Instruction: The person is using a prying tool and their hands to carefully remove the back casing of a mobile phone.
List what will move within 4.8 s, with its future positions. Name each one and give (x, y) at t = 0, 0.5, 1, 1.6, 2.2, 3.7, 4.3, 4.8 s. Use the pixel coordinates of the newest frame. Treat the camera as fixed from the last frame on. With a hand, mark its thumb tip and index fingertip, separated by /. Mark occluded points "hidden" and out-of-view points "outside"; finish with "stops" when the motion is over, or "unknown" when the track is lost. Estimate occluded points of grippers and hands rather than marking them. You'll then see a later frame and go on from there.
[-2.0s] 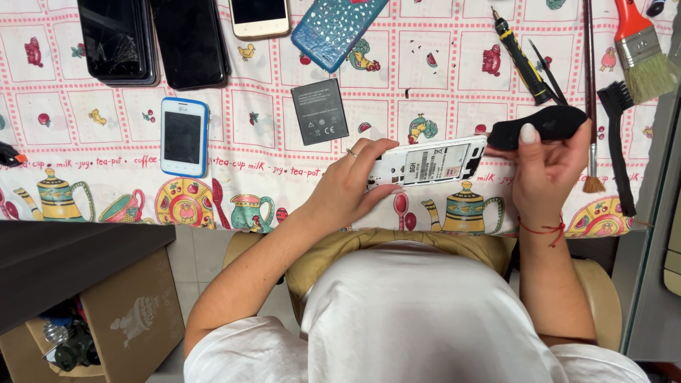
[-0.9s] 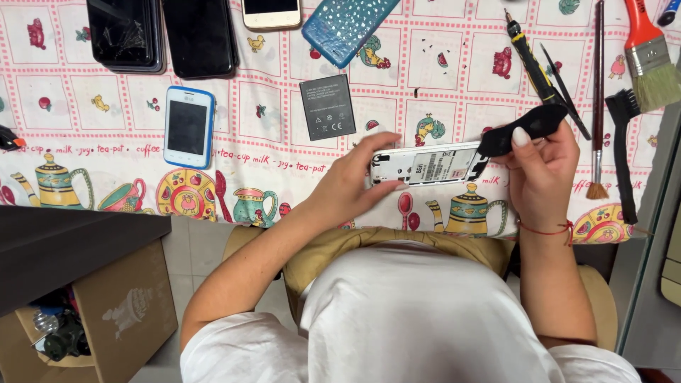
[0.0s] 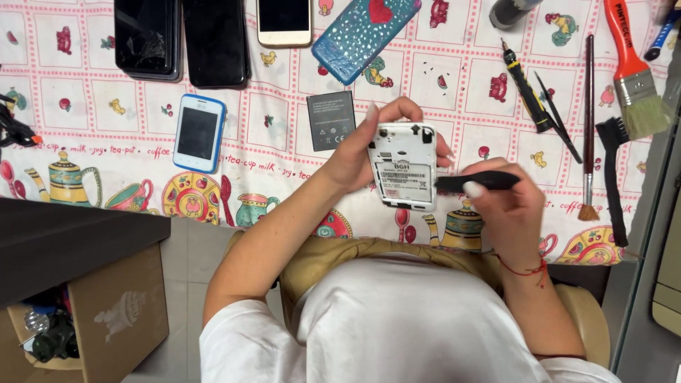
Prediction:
black prying tool: (477, 182) (502, 136) (498, 131) (486, 125) (482, 111) (479, 131) (451, 121) (475, 100)
left hand: (372, 110)/(418, 126) (382, 102)/(430, 136) (395, 111)/(428, 134) (393, 117)/(418, 133) (393, 115)/(418, 136) (396, 114)/(421, 139) (397, 115)/(421, 138) (397, 111)/(429, 129)
right hand: (469, 182)/(478, 183) (494, 141)/(510, 138) (489, 133)/(509, 119) (475, 128)/(489, 132) (472, 115)/(488, 118) (468, 136)/(477, 133) (446, 129)/(451, 139) (469, 104)/(464, 100)

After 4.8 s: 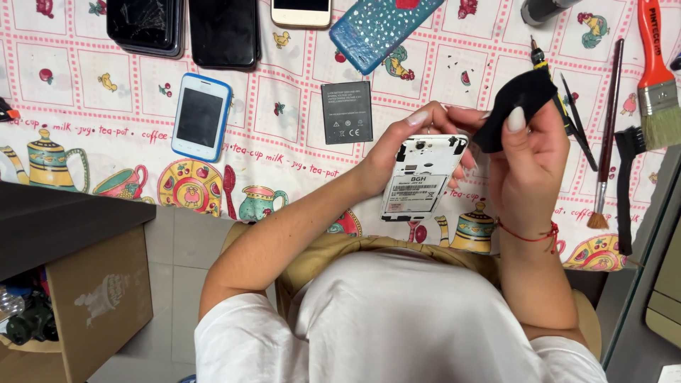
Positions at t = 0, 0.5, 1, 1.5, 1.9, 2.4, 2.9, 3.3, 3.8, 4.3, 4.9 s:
white BGH smartphone with exposed back: (422, 177) (420, 181) (441, 151) (442, 158) (443, 155) (433, 154) (434, 172) (435, 171) (436, 169) (435, 170) (427, 165)
black prying tool: (514, 109) (445, 149) (519, 115) (518, 118) (519, 112) (548, 114) (554, 108) (553, 110) (545, 117) (533, 124) (528, 97)
left hand: (426, 113)/(457, 134) (406, 101)/(471, 114) (446, 132)/(485, 134) (449, 155)/(476, 118) (447, 142)/(477, 118) (446, 137)/(480, 132) (454, 153)/(483, 162) (457, 150)/(482, 164) (459, 147)/(462, 189) (460, 143)/(462, 190) (449, 130)/(465, 162)
right hand: (509, 113)/(499, 106) (447, 153)/(442, 146) (519, 123)/(498, 106) (519, 122)/(490, 109) (517, 117)/(489, 108) (543, 118)/(516, 101) (550, 120)/(540, 101) (546, 120)/(537, 111) (536, 123)/(532, 121) (529, 127)/(524, 128) (526, 108)/(520, 111)

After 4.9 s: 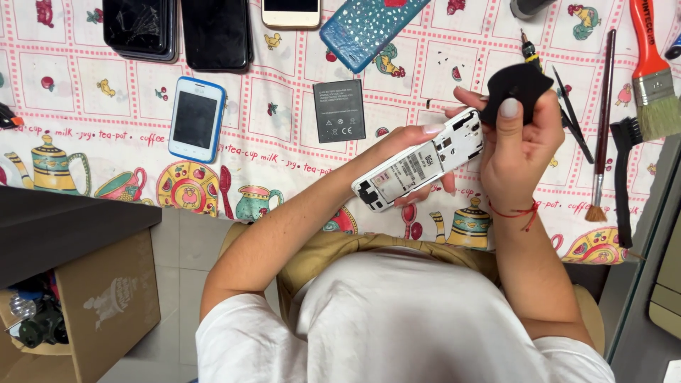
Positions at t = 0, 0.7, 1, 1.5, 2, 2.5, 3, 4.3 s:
white BGH smartphone with exposed back: (419, 162) (418, 143) (406, 133) (403, 117) (403, 101) (404, 99) (418, 105) (416, 108)
black prying tool: (515, 91) (534, 81) (537, 84) (503, 130) (460, 202) (450, 200) (448, 196) (440, 186)
left hand: (439, 127)/(458, 159) (413, 98)/(468, 127) (401, 88)/(457, 113) (381, 74)/(457, 102) (368, 67)/(443, 72) (365, 66)/(452, 79) (385, 81)/(452, 80) (384, 87)/(455, 90)
right hand: (512, 102)/(508, 106) (535, 84)/(517, 82) (541, 85)/(527, 106) (495, 136)/(530, 119) (446, 192)/(455, 177) (438, 186)/(425, 173) (441, 184)/(427, 170) (431, 170)/(426, 171)

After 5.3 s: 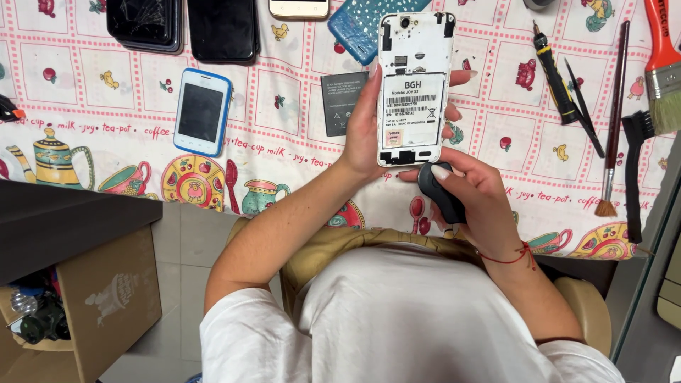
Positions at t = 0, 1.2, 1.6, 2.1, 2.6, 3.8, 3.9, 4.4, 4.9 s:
white BGH smartphone with exposed back: (414, 89) (410, 85) (407, 84) (400, 82) (404, 82) (430, 97) (431, 98) (430, 102) (446, 125)
black prying tool: (441, 191) (430, 188) (428, 186) (426, 183) (428, 183) (447, 128) (445, 127) (488, 127) (491, 143)
left hand: (376, 65)/(459, 70) (372, 70)/(459, 72) (370, 69)/(455, 68) (365, 64)/(448, 62) (367, 60)/(452, 63) (407, 79)/(464, 86) (409, 80)/(461, 87) (407, 80)/(472, 91) (432, 106)/(442, 62)
right hand: (439, 168)/(416, 152) (431, 174)/(412, 153) (430, 167)/(414, 160) (428, 161)/(414, 156) (431, 163)/(420, 149) (434, 129)/(452, 115) (434, 126)/(447, 111) (484, 118)/(483, 113) (476, 146)/(480, 119)

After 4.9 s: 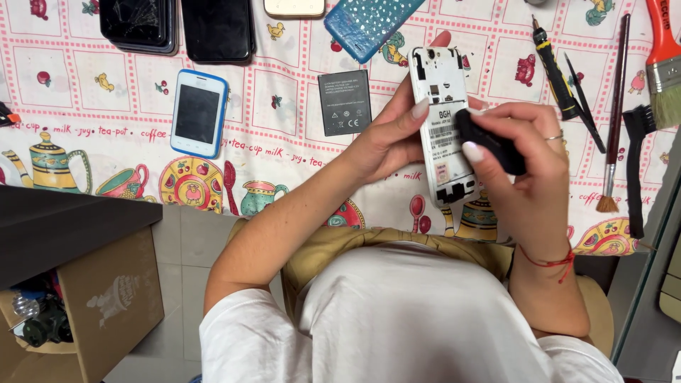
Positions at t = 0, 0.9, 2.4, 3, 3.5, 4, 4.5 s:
white BGH smartphone with exposed back: (444, 124) (452, 128) (462, 131) (460, 131) (458, 145) (462, 160) (453, 155)
black prying tool: (490, 143) (471, 151) (486, 149) (483, 149) (490, 166) (499, 158) (460, 180)
left hand: (429, 105)/(439, 60) (438, 152)/(451, 52) (456, 171)/(463, 64) (452, 173)/(463, 64) (440, 159)/(472, 67) (451, 173)/(484, 77) (425, 172)/(474, 75)
right hand: (474, 145)/(478, 118) (465, 150)/(471, 125) (469, 148)/(505, 132) (468, 153)/(500, 140) (466, 162)/(511, 147) (481, 159)/(516, 140) (440, 189)/(471, 153)

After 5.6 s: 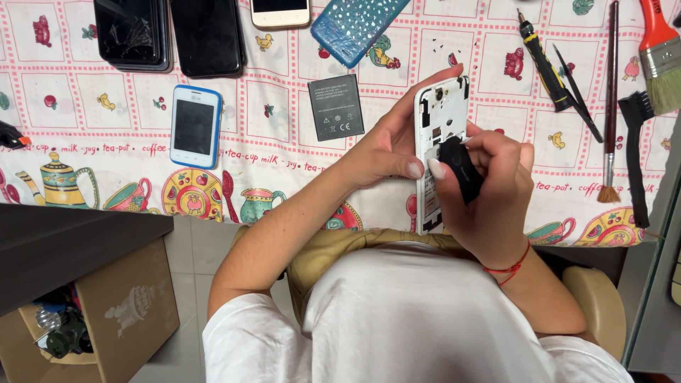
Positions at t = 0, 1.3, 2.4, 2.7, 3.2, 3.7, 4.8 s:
black prying tool: (460, 169) (460, 163) (544, 148) (547, 143) (542, 142) (542, 140) (543, 147)
left hand: (421, 172)/(452, 74) (427, 170)/(448, 66) (402, 113)/(466, 125) (403, 125)/(470, 133) (405, 126)/(454, 146) (411, 134)/(463, 136) (411, 120)/(465, 139)
right hand: (440, 165)/(473, 146) (444, 166)/(473, 147) (540, 127)/(539, 113) (546, 119)/(545, 114) (540, 116)/(534, 114) (533, 116)/(528, 113) (546, 122)/(539, 119)

